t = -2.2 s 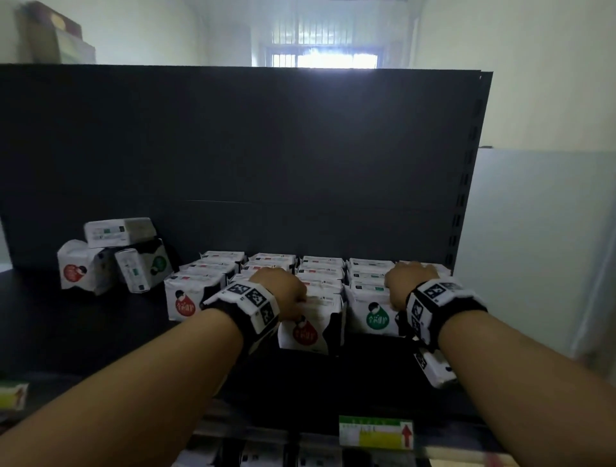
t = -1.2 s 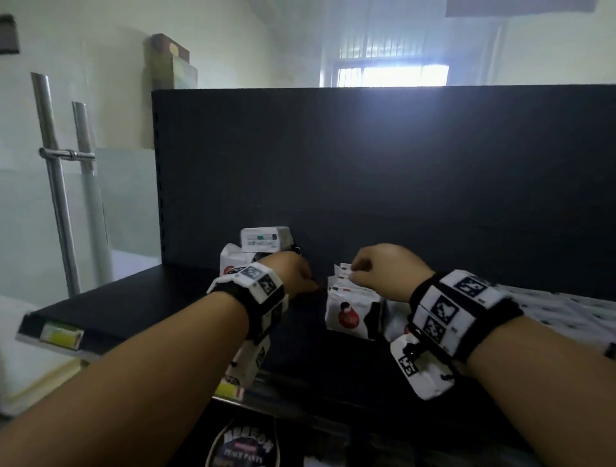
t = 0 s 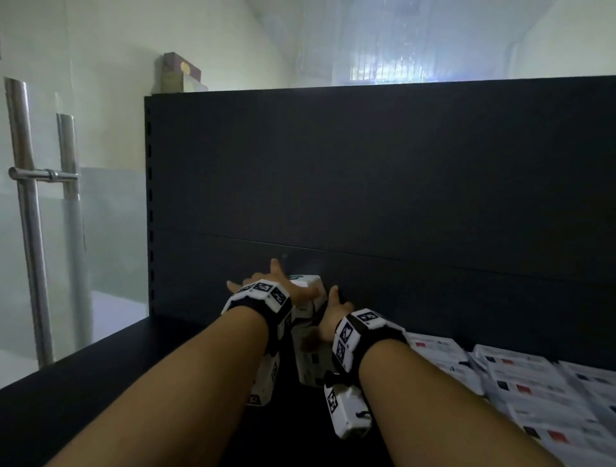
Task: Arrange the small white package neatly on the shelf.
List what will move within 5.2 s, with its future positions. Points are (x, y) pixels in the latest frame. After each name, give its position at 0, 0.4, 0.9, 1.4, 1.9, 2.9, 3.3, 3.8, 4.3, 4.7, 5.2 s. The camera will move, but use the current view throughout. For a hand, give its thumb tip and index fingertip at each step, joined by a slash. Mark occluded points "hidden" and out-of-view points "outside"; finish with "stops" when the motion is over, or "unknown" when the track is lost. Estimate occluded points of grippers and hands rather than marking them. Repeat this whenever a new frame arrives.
small white package with green logo: (305, 291) (277, 265) (303, 351) outside outside outside outside outside outside outside hidden
small white package with green logo: (312, 354) (327, 319) (435, 339) outside outside outside hidden hidden hidden hidden hidden
left hand: (325, 289)/(278, 261) (290, 282)/(254, 205) (284, 395)/(313, 277) outside outside outside outside outside outside outside outside
right hand: (303, 321)/(335, 285) (312, 324)/(338, 305) (422, 296)/(435, 320) outside outside outside outside outside outside outside outside

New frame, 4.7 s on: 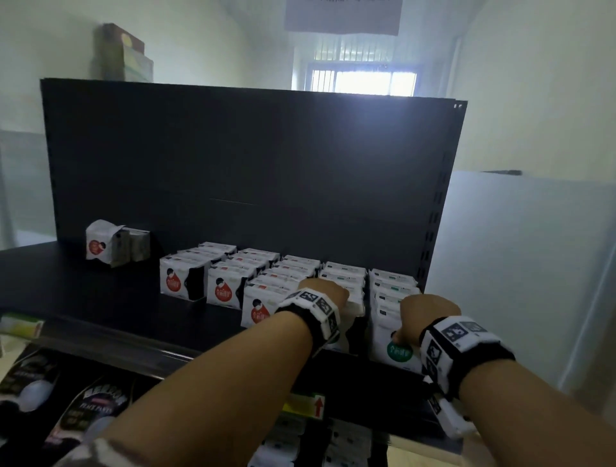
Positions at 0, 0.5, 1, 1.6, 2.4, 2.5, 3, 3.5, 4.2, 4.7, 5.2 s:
small white package with green logo: (346, 316) hidden hidden hidden hidden hidden hidden hidden hidden hidden (343, 328)
crumpled white package with red logo: (107, 244) (107, 244) (107, 244) (107, 244) (100, 247) (91, 248) (61, 243) (30, 256) (23, 254) (40, 240) (165, 275)
small white package with red logo: (139, 245) (139, 245) (139, 245) (139, 245) (138, 243) (136, 245) (131, 252) (107, 267) (92, 272) (167, 207) (274, 212)
left hand: (332, 313)/(334, 304) (181, 280)/(185, 276) (56, 237)/(61, 235) (31, 204)/(25, 204) (99, 249)/(120, 212) (93, 249)/(117, 216) (63, 243)/(67, 219) (19, 245)/(30, 236) (31, 256)/(49, 243) (53, 250)/(63, 231) (178, 277)/(200, 255)
right hand: (393, 337)/(410, 328) (210, 285)/(229, 291) (116, 253)/(139, 256) (114, 233)/(124, 235) (136, 233)/(142, 234) (135, 233)/(141, 233) (118, 252)/(137, 233) (94, 278)/(104, 249) (54, 274)/(94, 251) (124, 199)/(155, 205) (243, 203)/(266, 217)

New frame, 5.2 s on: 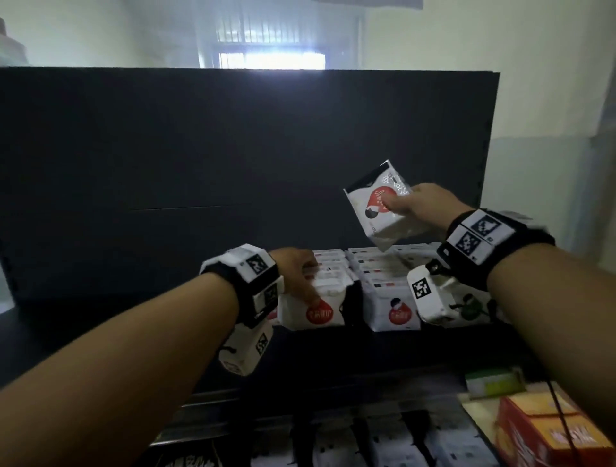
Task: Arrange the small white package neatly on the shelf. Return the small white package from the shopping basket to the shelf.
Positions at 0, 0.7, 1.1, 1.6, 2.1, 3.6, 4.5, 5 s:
crumpled white package with red logo: (319, 300) (353, 311) (349, 313) (337, 316) stops
small white package with red logo: (382, 204) (379, 217) (290, 265) (266, 322) stops
left hand: (317, 300)/(314, 269) (385, 222)/(345, 220) (290, 275)/(281, 235) (275, 324)/(277, 286) (278, 311)/(277, 287) outside outside outside
right hand: (378, 198)/(393, 210) (379, 213)/(371, 220) (336, 280)/(333, 258) (342, 312)/(336, 290) (342, 314)/(335, 291) outside outside outside

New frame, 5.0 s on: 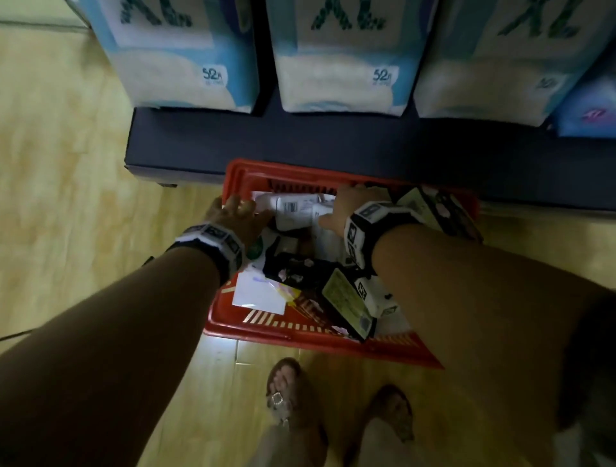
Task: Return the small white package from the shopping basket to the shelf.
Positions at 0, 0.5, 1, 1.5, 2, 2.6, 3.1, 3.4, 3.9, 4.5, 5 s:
small white package with green logo: (327, 236) (343, 226) hidden hidden hidden hidden hidden hidden hidden hidden hidden
left hand: (249, 254)/(272, 206) (233, 272)/(236, 214) unknown
right hand: (324, 211)/(340, 198) (343, 222)/(362, 206) unknown

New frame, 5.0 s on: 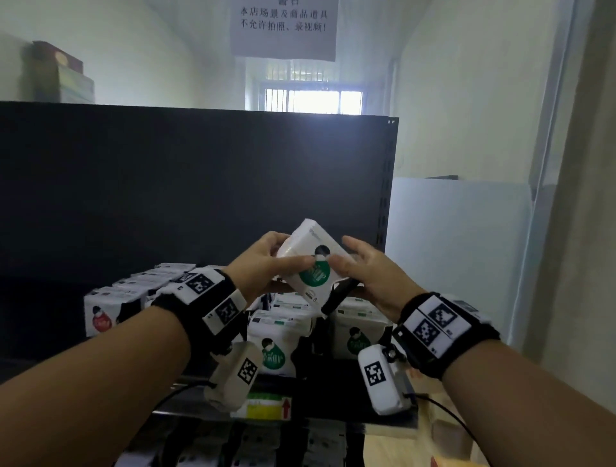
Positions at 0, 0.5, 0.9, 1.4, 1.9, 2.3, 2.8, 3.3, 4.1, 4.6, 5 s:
small white package with green logo: (279, 347) (278, 347) (278, 348) (295, 349) (300, 348) (301, 349) (303, 347) (305, 347) (306, 348) (289, 348) (273, 347)
small white package with green logo: (316, 266) (352, 327) (360, 350) stops
left hand: (314, 260)/(301, 243) (280, 360)/(298, 292) (285, 348)/(303, 295) (304, 338)/(310, 318) (299, 366)/(305, 307) (300, 369)/(305, 307) (299, 370)/(305, 310) (299, 367)/(306, 306) (297, 368)/(306, 307) (217, 320)/(221, 284) (218, 315)/(227, 303)
right hand: (330, 255)/(339, 239) (354, 325)/(361, 304) (356, 355)/(358, 309) (356, 374)/(358, 307) (348, 317)/(366, 316) (346, 318)/(370, 311) (370, 284)/(381, 317) (401, 258)/(390, 290) (394, 250)/(392, 279) (278, 315)/(288, 284) (290, 359)/(292, 297)

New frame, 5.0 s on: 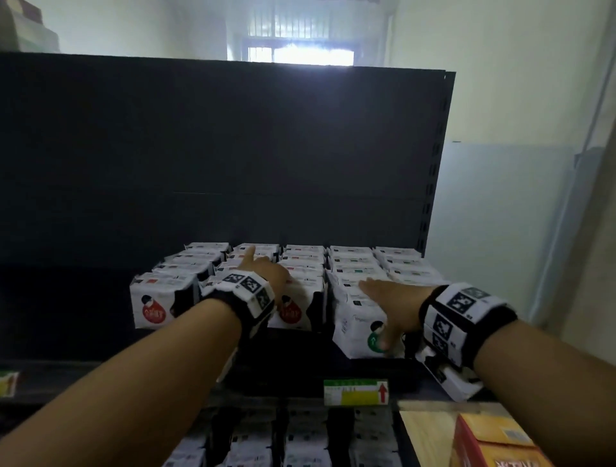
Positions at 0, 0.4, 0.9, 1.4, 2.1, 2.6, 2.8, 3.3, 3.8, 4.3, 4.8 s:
small white package with green logo: (369, 331) (362, 327) (351, 331) (274, 309) (274, 309) (274, 309) (274, 309) (274, 309) (274, 309) hidden hidden
left hand: (283, 299)/(286, 285) (292, 289)/(287, 281) (233, 301)/(237, 274) (223, 301)/(226, 257) (163, 311)/(180, 285) (175, 308)/(185, 283) (171, 310)/(178, 261) (132, 349)/(136, 351) outside outside outside
right hand: (377, 341)/(362, 275) (379, 349)/(360, 277) (374, 350)/(361, 277) (274, 303)/(290, 259) (231, 313)/(241, 262) (219, 283)/(248, 247) (235, 277)/(245, 261) (196, 445)/(203, 446) outside outside outside

